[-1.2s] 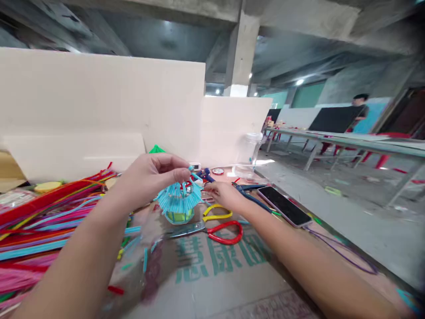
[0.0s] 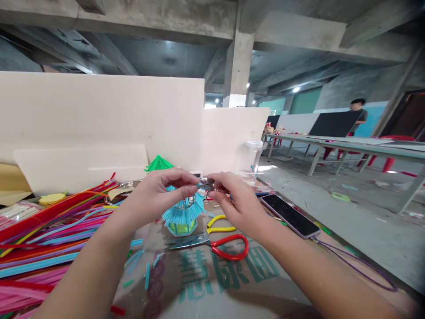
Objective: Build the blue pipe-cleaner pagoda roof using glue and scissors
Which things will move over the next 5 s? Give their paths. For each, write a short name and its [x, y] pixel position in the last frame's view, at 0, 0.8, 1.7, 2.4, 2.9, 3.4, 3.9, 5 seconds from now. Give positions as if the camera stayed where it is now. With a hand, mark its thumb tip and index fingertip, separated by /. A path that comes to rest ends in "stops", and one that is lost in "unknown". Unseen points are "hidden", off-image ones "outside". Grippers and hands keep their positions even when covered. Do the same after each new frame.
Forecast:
red and yellow handled scissors: [211, 239] [211, 239] [211, 239] [211, 239] [211, 239] [211, 239] [212, 255] [212, 246]
light blue pipe cleaner: [200, 186] [201, 188] [202, 192] [202, 194] [199, 189] [175, 195] hidden hidden
small metal clippers: [209, 185] [209, 190] [207, 195] [207, 196] [216, 198] [224, 211] stops
left hand: [198, 188]/[199, 189] [198, 191]/[201, 190] [198, 197]/[204, 198] [200, 197]/[204, 198] [196, 186]/[195, 189] [176, 194]/[174, 197] [151, 217]/[153, 217] unknown
right hand: [210, 192]/[204, 181] [207, 195]/[203, 189] [207, 203]/[202, 193] [208, 204]/[203, 195] [220, 200]/[216, 197] unknown

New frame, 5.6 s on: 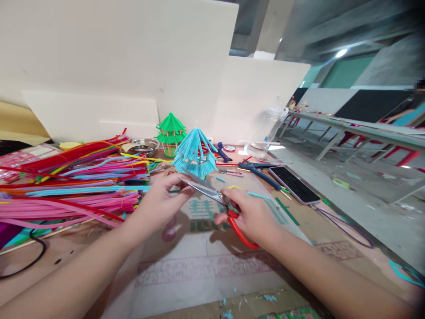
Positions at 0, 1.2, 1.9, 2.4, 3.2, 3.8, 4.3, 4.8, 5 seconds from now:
blue pipe-cleaner pagoda: [195, 153] [195, 153] [195, 160] [203, 164] [193, 162] stops
dark blue hot glue gun: [222, 152] [222, 152] [222, 152] [222, 152] [222, 152] [218, 148] [226, 138] [242, 138] [240, 144]
light blue pipe cleaner: [188, 179] [225, 163] [207, 182] [212, 194] stops
left hand: [196, 187]/[196, 191] [238, 114]/[225, 124] [200, 127]/[195, 122] [217, 140]/[214, 137] [201, 131]/[196, 135] [199, 126]/[194, 134] stops
right hand: [216, 213]/[218, 196] [224, 166]/[214, 177] [220, 189]/[223, 195] [219, 152]/[221, 165] [241, 161]/[243, 164] [217, 154]/[220, 151] [222, 146]/[219, 145] [233, 147]/[231, 155] [228, 155]/[227, 155]

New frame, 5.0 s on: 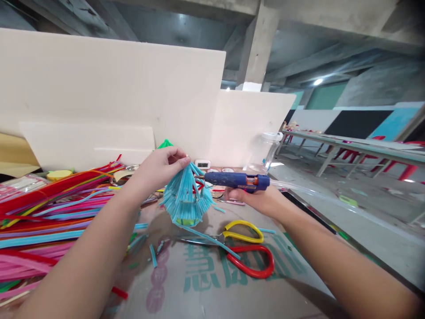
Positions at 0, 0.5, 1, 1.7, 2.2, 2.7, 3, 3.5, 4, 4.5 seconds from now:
dark blue hot glue gun: [236, 181] [230, 184] [232, 184] [232, 185] [231, 185] [229, 188] [229, 190] [228, 192] [228, 194] [231, 190]
right hand: [225, 191]/[223, 189] [222, 194]/[220, 193] [221, 194]/[212, 179] [221, 196]/[215, 186] [221, 195]/[215, 184] [221, 200]/[215, 186] [224, 202]/[217, 187] [222, 205]/[222, 196] [222, 207]/[223, 195] [221, 203]/[221, 192]

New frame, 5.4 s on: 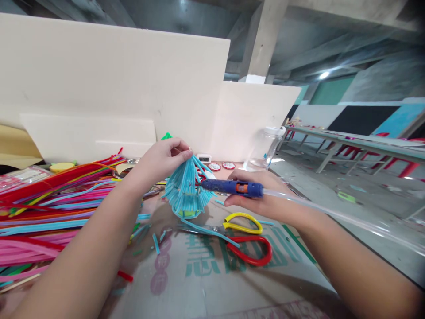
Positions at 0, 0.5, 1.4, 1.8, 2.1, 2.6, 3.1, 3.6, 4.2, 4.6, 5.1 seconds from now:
dark blue hot glue gun: [232, 188] [231, 189] [230, 189] [242, 158] [220, 164] [220, 170] stops
light blue pipe cleaner: [211, 231] [211, 231] [211, 231] [211, 231] [211, 231] [211, 231] [211, 231] [200, 201] [220, 205] [218, 222] [208, 225]
right hand: [223, 204]/[231, 191] [224, 205]/[229, 192] [222, 204]/[230, 192] [236, 164]/[236, 167] [219, 170]/[221, 170] [226, 181]/[228, 181] unknown

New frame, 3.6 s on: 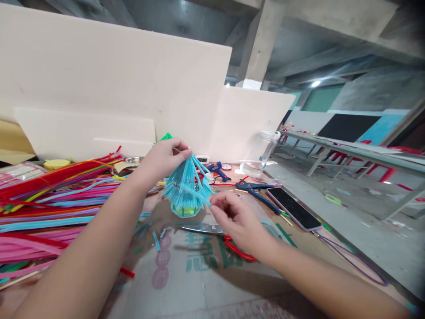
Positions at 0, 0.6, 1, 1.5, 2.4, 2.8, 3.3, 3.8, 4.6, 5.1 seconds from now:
light blue pipe cleaner: [203, 199] [221, 204] [218, 220] [209, 222] [200, 218] [202, 211] [209, 212] [206, 211] [194, 207] [193, 208]
left hand: [193, 152]/[190, 155] [196, 153]/[191, 156] [200, 154]/[194, 158] [200, 154]/[194, 158] [200, 154]/[193, 158] [201, 154]/[194, 158] [204, 172]/[198, 158] [203, 171]/[198, 158] [201, 167]/[195, 156] [198, 162]/[194, 156]
right hand: [211, 208]/[212, 211] [215, 190]/[219, 197] [210, 199]/[217, 207] [204, 199]/[210, 209] [200, 196]/[203, 206] [201, 194]/[203, 203] [200, 194]/[202, 199] [200, 195]/[202, 198] [233, 206]/[234, 207] [234, 207]/[232, 207]

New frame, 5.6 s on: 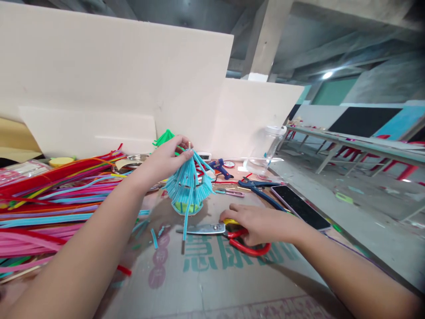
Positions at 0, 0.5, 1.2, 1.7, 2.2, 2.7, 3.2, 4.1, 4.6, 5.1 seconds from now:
red and yellow handled scissors: [226, 229] [255, 206] [248, 204] [241, 205] [240, 205] [240, 215] [227, 220] stops
light blue pipe cleaner: [188, 206] [190, 209] [193, 210] [194, 212] [193, 214] [184, 272] stops
left hand: [195, 152]/[191, 151] [198, 154]/[195, 153] [203, 157]/[200, 156] [206, 159]/[204, 156] [206, 158]/[204, 156] [202, 155]/[199, 153] [200, 171]/[199, 151] [198, 170]/[201, 155] [200, 168]/[202, 153] [201, 166]/[201, 153]
right hand: [244, 236]/[223, 223] [259, 219]/[243, 202] [251, 219]/[239, 205] [243, 222]/[235, 209] [241, 219]/[235, 212] [241, 233]/[231, 222] [231, 214]/[225, 210] [200, 182]/[200, 185] [198, 184]/[198, 185] [201, 177]/[200, 179]

